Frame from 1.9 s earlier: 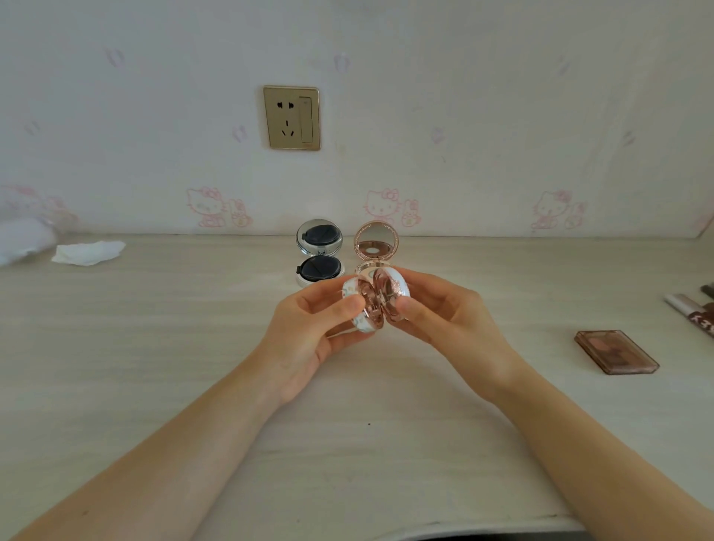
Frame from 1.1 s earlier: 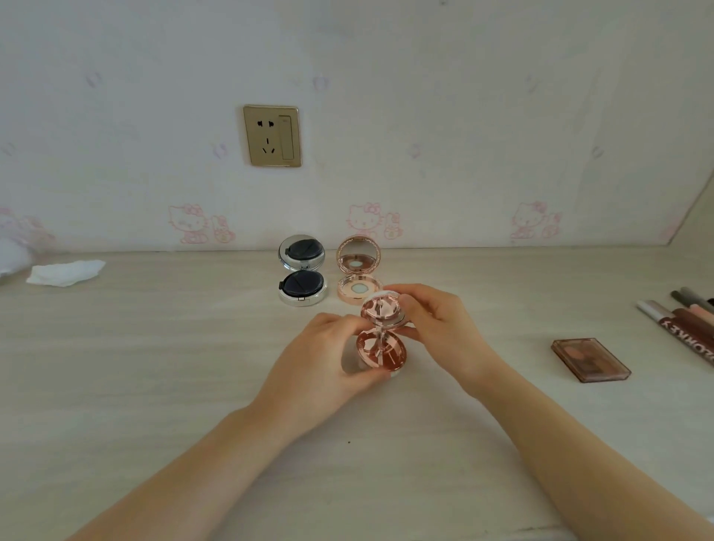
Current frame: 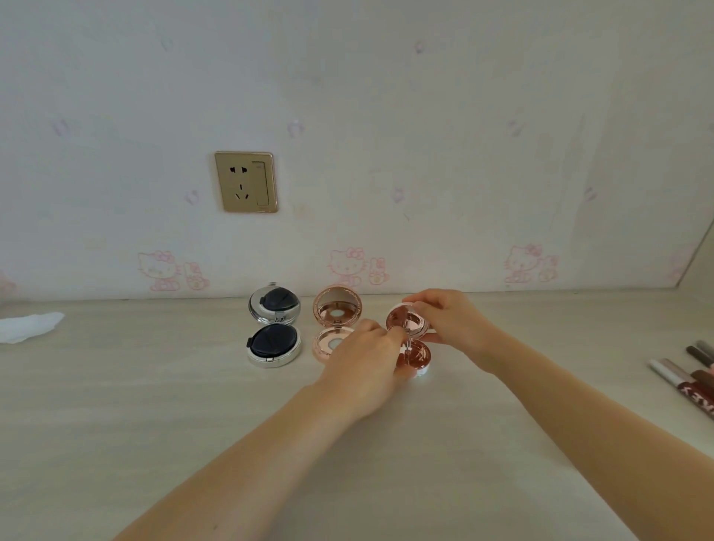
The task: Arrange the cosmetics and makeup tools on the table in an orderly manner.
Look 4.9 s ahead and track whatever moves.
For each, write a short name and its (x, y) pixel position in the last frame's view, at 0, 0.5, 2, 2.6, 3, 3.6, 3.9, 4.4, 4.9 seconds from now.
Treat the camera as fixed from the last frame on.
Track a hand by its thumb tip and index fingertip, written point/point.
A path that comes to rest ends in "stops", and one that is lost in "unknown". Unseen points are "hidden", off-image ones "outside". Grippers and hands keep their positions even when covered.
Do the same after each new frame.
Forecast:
small round pink mirrored compact: (409, 340) (403, 328) stops
brown four-pan eyeshadow palette: (603, 444) (603, 444) (603, 444) (594, 436) (500, 393) (294, 380) (277, 392) (285, 397) (300, 404)
left hand: (418, 361)/(404, 337) (411, 346)/(394, 326) (575, 451)/(548, 397) (591, 457)/(570, 410) (493, 404)/(470, 344) (293, 387)/(290, 351) (276, 399)/(273, 360) (280, 406)/(280, 361) (279, 431)/(280, 368)
right hand: (418, 305)/(401, 305) (408, 296)/(393, 296) (615, 440)/(586, 388) (605, 453)/(566, 401) (500, 415)/(486, 384) (299, 395)/(290, 371) (283, 403)/(275, 376) (298, 398)/(287, 372) (345, 351)/(323, 355)

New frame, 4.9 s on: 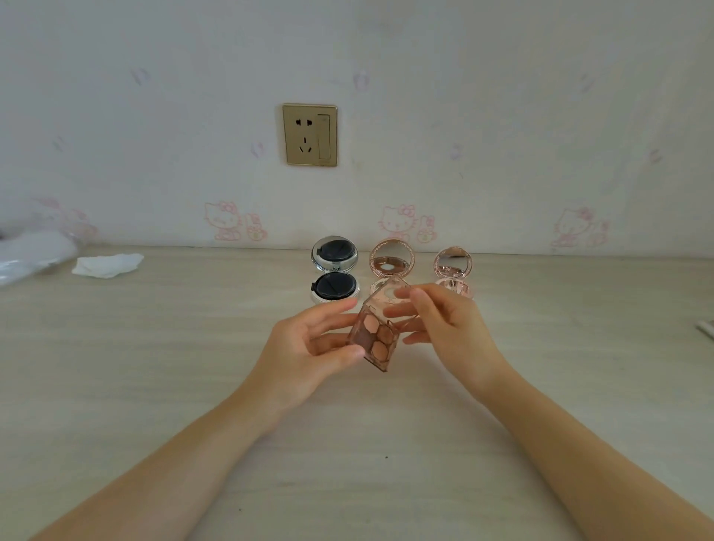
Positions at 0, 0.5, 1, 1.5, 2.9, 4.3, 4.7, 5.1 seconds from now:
brown four-pan eyeshadow palette: (376, 332) (374, 349) (355, 345) (336, 336) (332, 324) hidden hidden hidden
left hand: (356, 355)/(355, 303) (365, 381)/(356, 311) (345, 371)/(341, 311) (329, 361)/(326, 305) (333, 336)/(335, 294) outside outside outside
right hand: (414, 291)/(393, 294) (406, 304)/(380, 290) (376, 308)/(359, 308) (343, 293)/(333, 298) (416, 312)/(406, 297) outside outside outside

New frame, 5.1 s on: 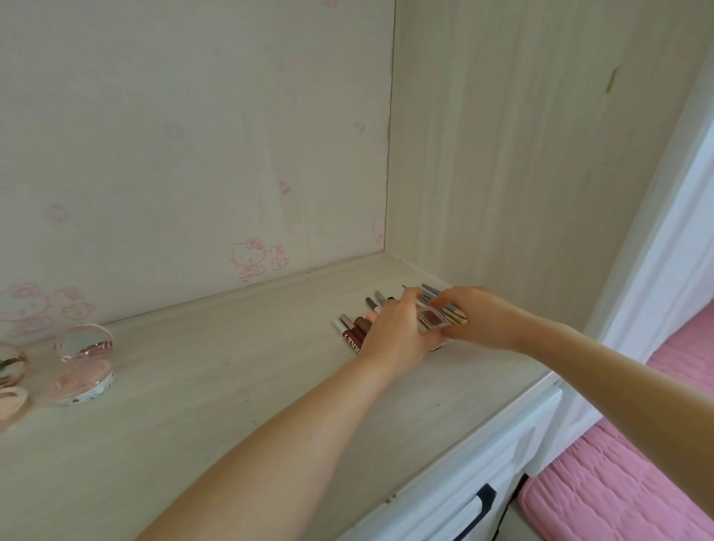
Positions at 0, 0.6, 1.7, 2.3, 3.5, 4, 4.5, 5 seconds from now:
mauve eyeshadow in clear square case: (432, 318) (285, 311) outside outside outside outside outside outside
left hand: (450, 329)/(424, 292) (293, 319)/(274, 305) outside outside outside outside outside outside
right hand: (434, 330)/(428, 305) (297, 316)/(296, 300) outside outside outside outside outside outside

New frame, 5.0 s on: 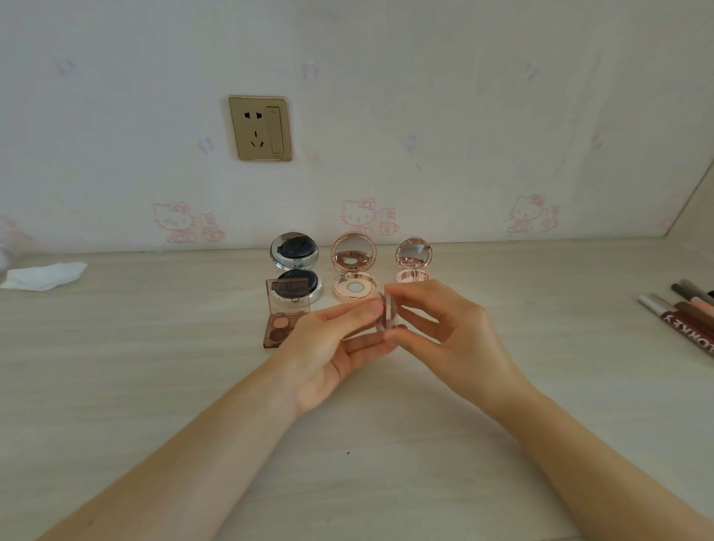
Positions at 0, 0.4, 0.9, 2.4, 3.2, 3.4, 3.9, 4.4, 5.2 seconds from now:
mauve eyeshadow in clear square case: (386, 311) (382, 304) (393, 325) (363, 332) (359, 327) stops
left hand: (381, 307)/(392, 304) (369, 295)/(385, 289) (382, 314)/(401, 319) (364, 330)/(354, 308) (360, 331)/(351, 316) (386, 328)/(381, 312) (549, 355)/(549, 333) outside outside
right hand: (384, 332)/(383, 287) (407, 306)/(406, 263) (423, 301)/(409, 283) (375, 298)/(359, 293) (383, 299)/(368, 278) (417, 307)/(404, 282) (608, 358)/(590, 319) outside outside

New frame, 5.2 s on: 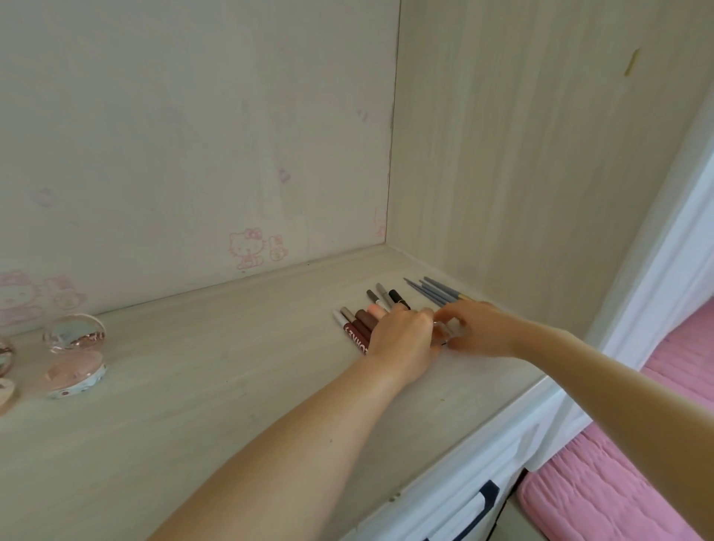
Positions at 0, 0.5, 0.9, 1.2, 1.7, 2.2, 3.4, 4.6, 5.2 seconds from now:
orange eyeshadow in clear square case: (442, 331) (432, 320) (348, 315) (210, 332) outside outside outside outside (64, 458)
left hand: (436, 335)/(423, 324) (438, 336)/(429, 294) (354, 325)/(333, 284) (204, 335)/(205, 306) outside outside outside outside (38, 471)/(29, 437)
right hand: (446, 338)/(431, 325) (437, 343)/(428, 315) (360, 340)/(350, 315) (220, 361)/(225, 307) outside outside outside outside (68, 406)/(52, 419)

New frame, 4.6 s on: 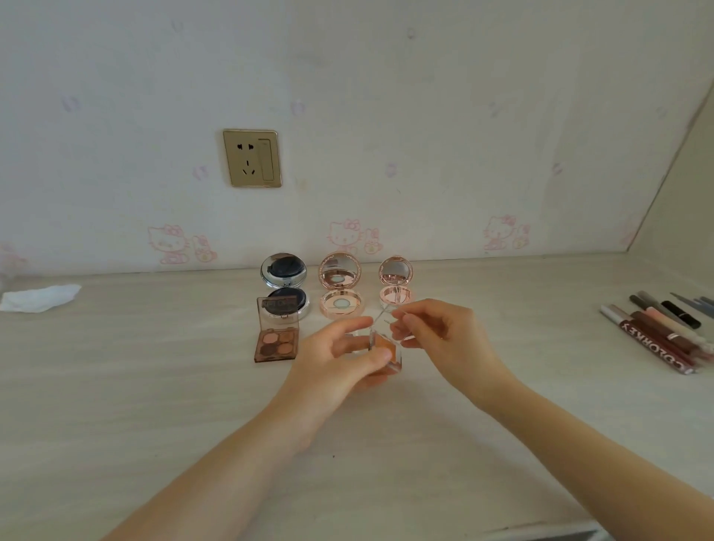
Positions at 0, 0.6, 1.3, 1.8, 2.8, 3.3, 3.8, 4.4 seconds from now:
orange eyeshadow in clear square case: (385, 350) (417, 352) (408, 335) stops
brown lipstick tube with gold band: (665, 332) (665, 332) (665, 332) (665, 332) (665, 332) (670, 337) (680, 302) (620, 280)
left hand: (387, 352)/(375, 320) (425, 353)/(410, 330) (413, 330)/(404, 315) (413, 336)/(405, 322) (663, 338)/(650, 325) (658, 313)/(636, 311) (679, 287)/(655, 266) (625, 297)/(616, 284)
right hand: (408, 318)/(392, 316) (426, 318)/(415, 323) (410, 303)/(401, 301) (445, 296)/(433, 294) outside (688, 353)/(676, 327) (697, 332)/(694, 312) (645, 317)/(658, 296)

